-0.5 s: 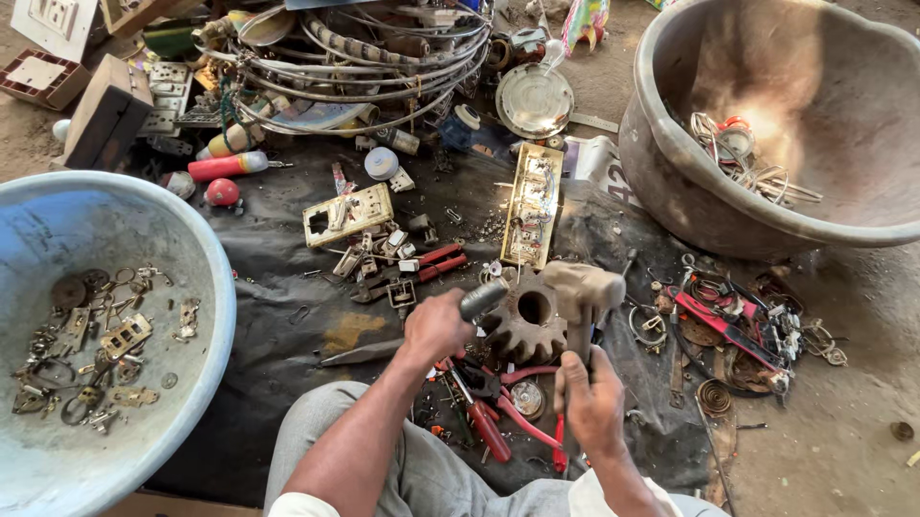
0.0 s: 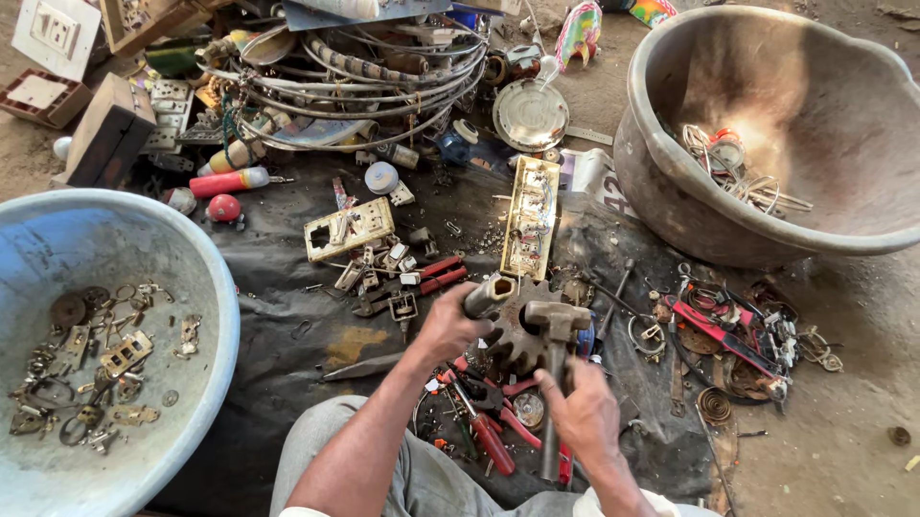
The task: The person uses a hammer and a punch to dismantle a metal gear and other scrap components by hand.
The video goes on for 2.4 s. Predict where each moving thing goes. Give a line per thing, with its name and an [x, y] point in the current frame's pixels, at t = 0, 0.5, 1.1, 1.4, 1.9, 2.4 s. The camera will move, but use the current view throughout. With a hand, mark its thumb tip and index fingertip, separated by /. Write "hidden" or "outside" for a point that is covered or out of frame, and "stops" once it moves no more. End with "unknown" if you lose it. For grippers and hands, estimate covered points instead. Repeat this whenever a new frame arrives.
dark ribbed metal tube: [486, 296] [661, 200] [684, 114] stops
small flat metal piece: hidden hidden hidden [639, 269] [433, 291] [186, 316]
left hand: [493, 329]/[490, 296] [472, 298]/[464, 269] [462, 279]/[449, 263] [464, 285]/[455, 265] [473, 280]/[457, 271] [459, 269]/[452, 263]
right hand: [538, 375]/[562, 365] [665, 216]/[655, 214] [541, 258]/[548, 267] [625, 288]/[626, 292] [441, 236]/[448, 224] [427, 147]/[424, 140]

